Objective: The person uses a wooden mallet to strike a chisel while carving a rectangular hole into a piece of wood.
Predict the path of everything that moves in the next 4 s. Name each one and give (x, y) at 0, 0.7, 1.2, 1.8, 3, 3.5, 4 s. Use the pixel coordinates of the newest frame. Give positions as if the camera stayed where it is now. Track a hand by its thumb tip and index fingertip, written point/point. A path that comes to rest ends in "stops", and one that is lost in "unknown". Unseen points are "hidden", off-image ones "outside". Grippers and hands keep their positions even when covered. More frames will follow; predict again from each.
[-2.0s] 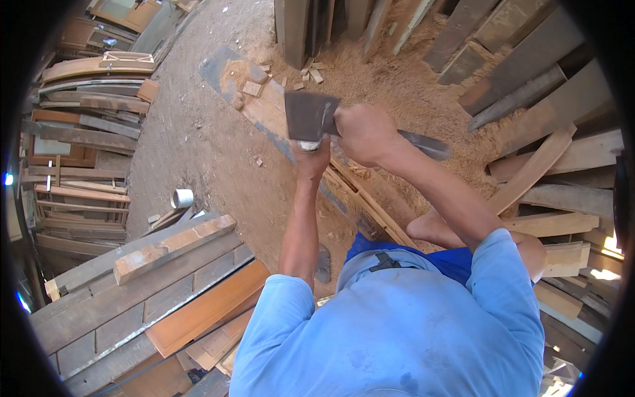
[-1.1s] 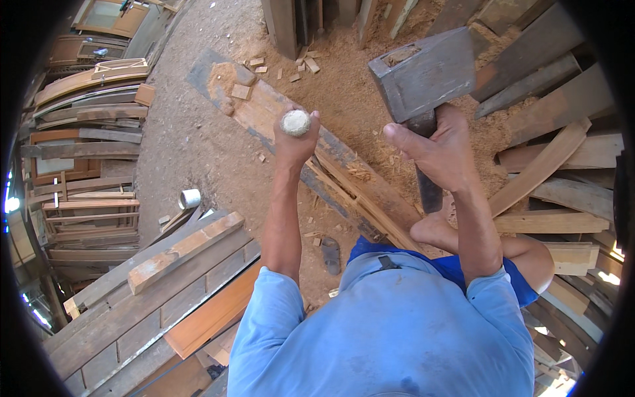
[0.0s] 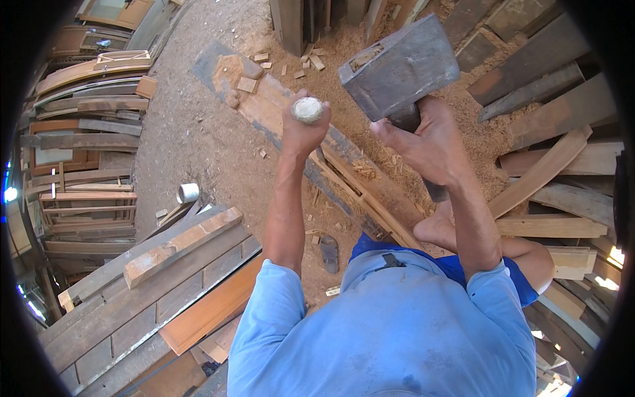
dark axe-shaped mallet: (401, 77) (379, 76) (313, 142) (432, 53) (348, 83) (347, 84) (358, 84)
dark-handled chisel: (309, 114) (311, 120) (312, 166) (306, 116) (335, 122) (307, 154) (300, 131)
left hand: (329, 105)/(320, 109) (329, 111)/(322, 115) (330, 153)/(323, 133) (327, 108)/(319, 112) (349, 112)/(344, 108) (325, 144)/(321, 135) (320, 122)/(314, 124)
right hand: (379, 125)/(377, 105) (363, 123)/(369, 107) (342, 159)/(345, 147) (400, 99)/(400, 84) (368, 113)/(374, 108) (344, 133)/(345, 124) (367, 133)/(372, 120)

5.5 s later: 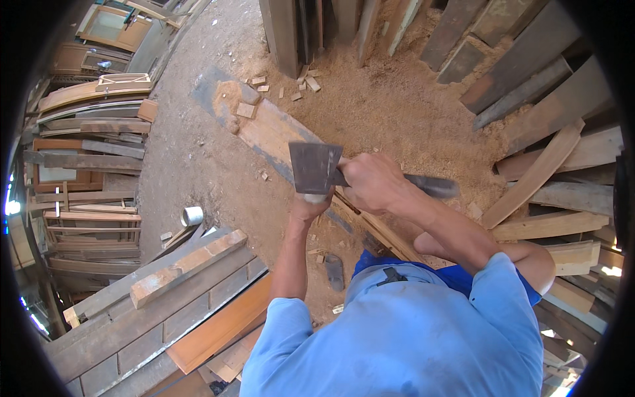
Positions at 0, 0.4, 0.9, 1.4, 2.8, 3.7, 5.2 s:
dark axe-shaped mallet: (319, 169) (374, 90) (334, 158) (355, 156) (432, 139) (396, 156) (434, 203)
dark-handled chisel: (314, 198) (304, 153) (316, 187) (323, 196) hidden hidden hidden
long chisel with light wooden handle: hidden hidden hidden hidden (452, 215) hidden (412, 150)
long mortised wooden beam: (377, 228) (377, 228) (377, 228) (377, 228) (375, 220) (354, 217) (364, 260)
left hand: (329, 179)/(326, 166) (326, 146)/(318, 149) (330, 169)/(328, 160) (342, 177)/(337, 164) (356, 191)/(326, 185) (360, 188)/(329, 184) (410, 155)/(408, 140)
right hand: (348, 183)/(350, 172) (370, 143)/(377, 134) (353, 179)/(355, 166) (358, 187)/(362, 169) (448, 158)/(448, 153) (386, 180)/(387, 182) (407, 239)/(413, 234)

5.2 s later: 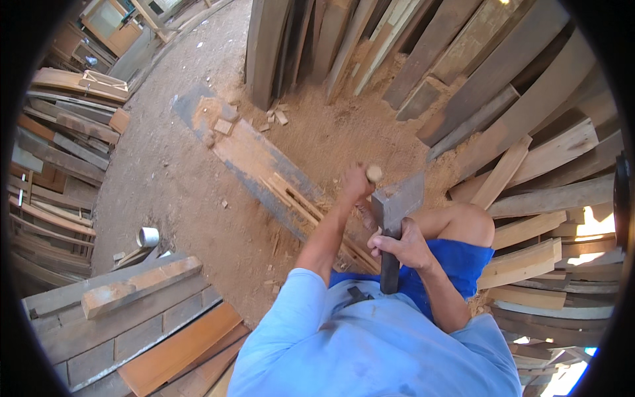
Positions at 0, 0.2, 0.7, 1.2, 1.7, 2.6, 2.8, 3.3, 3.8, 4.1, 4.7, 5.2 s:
dark axe-shaped mallet: (396, 205) (384, 190) (407, 148) (452, 117) (343, 149) (479, 158) (470, 155) (473, 151) (475, 140) (306, 138) (356, 169) (376, 211)
long chisel with light wooden handle: (371, 176) (319, 147) (268, 172) (288, 192) (303, 189) (244, 154) (234, 165) (249, 167) (290, 182) (284, 178) (235, 136) (239, 148)
left hand: (369, 181)/(368, 168) (341, 137)/(333, 130) (282, 164)/(278, 164) (314, 180)/(306, 185) (326, 184)/(317, 173) (259, 157)/(248, 145) (249, 142)/(248, 147) (264, 145)/(258, 146) (302, 168)/(295, 165) (293, 165)/(286, 159) (251, 131)/(249, 132) (251, 146)/(248, 149)
right hand: (374, 239)/(378, 236) (367, 227)/(372, 229) (380, 199)/(387, 193) (409, 165)/(413, 157) (361, 194)/(360, 175) (426, 204)/(435, 188) (416, 202)/(427, 188) (419, 200)/(429, 180) (396, 180)/(411, 164) (342, 161)/(342, 152) (333, 199)/(334, 193) (343, 217)/(353, 217)

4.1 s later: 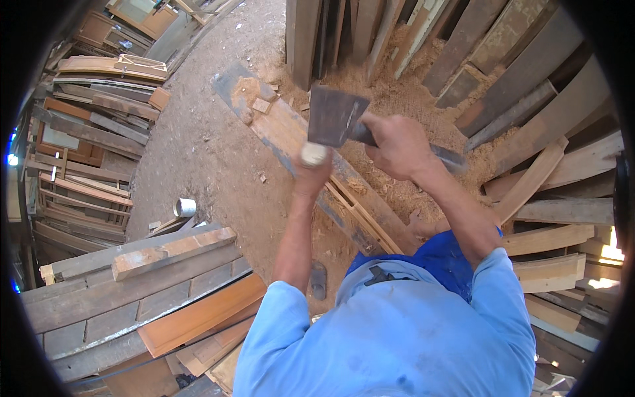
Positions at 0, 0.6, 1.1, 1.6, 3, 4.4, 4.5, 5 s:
dark axe-shaped mallet: (337, 119) (387, 153) (405, 196) (408, 197) (368, 133) (404, 186) (400, 168) (381, 38)
long chisel with light wooden handle: (315, 156) (274, 115) (278, 127) (300, 142) (339, 171) (299, 142) (302, 141) (309, 150)
left hand: (326, 144)/(320, 138) (289, 110)/(287, 111) (290, 123)/(287, 126) (310, 127)/(306, 128) (359, 169)/(356, 157) (319, 130)/(309, 133) (320, 130)/(310, 132) (325, 135)/(318, 136)
right hand: (371, 144)/(372, 135) (363, 179)/(365, 174) (372, 199)/(382, 199) (376, 199)/(385, 199) (374, 174)/(383, 162) (379, 202)/(384, 200) (380, 191)/(385, 188) (361, 41)/(360, 38)

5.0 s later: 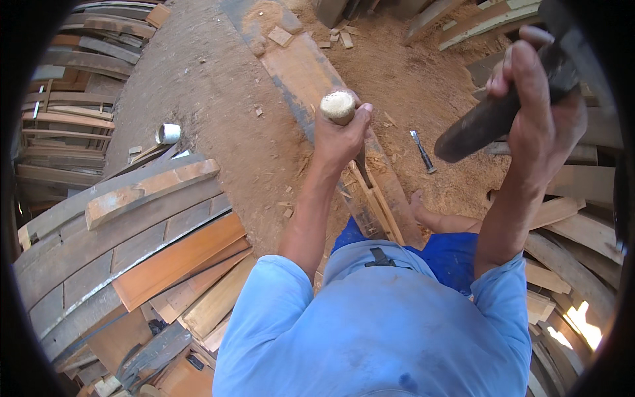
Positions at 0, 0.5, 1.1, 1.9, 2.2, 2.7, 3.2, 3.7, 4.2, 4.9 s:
dark axe-shaped mallet: (551, 69) (373, 32) hidden (570, 89) (462, 136) (585, 242) (384, 156) (411, 137) (497, 230) (436, 143)
long chisel with light wooden handle: (343, 119) (356, 112) (374, 137) (368, 128) (340, 91) (400, 221) (334, 138) (363, 181) (387, 218) (403, 159)
left hand: (370, 107)/(359, 105) (370, 115)/(362, 118) (399, 157)/(388, 148) (402, 150)/(400, 146) (373, 110)/(371, 105) (420, 246)/(425, 243) (383, 153)/(379, 140) (404, 149)/(398, 133) (416, 250)/(420, 247) (370, 166)/(332, 157)
right hand: (527, 51)/(514, 37) (407, 88)/(408, 60) (523, 104)/(538, 74) (453, 173)/(461, 139) (443, 214)/(444, 182) (511, 273)/(517, 271) (429, 182)/(437, 170) (430, 193)/(436, 169) (461, 270)/(468, 252) (430, 179)/(436, 171)

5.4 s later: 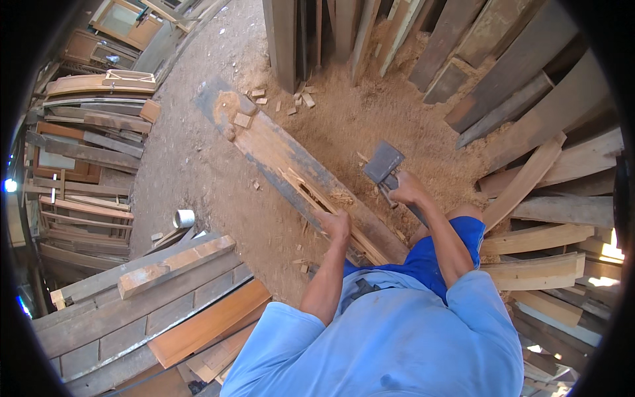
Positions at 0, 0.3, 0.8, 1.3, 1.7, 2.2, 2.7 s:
dark axe-shaped mallet: (384, 165) (404, 188) (393, 224) (401, 243) (396, 239) (450, 286) (463, 310)
long mortised wooden beam: (352, 233) (363, 234) (368, 248) (390, 270) (415, 290) (430, 306) (425, 320)
left hand: (338, 209)/(316, 207) (348, 205)/(325, 202) (351, 205)/(325, 201) (346, 211)/(323, 206) (335, 203)/(320, 203) (373, 261)/(381, 232) (396, 298)/(394, 284)
right hand: (391, 193)/(395, 187) (404, 223)/(409, 217) (394, 258)/(405, 249) (383, 267)/(403, 257) (383, 267)/(397, 262) (431, 303)/(438, 301) (446, 326)/(453, 324)

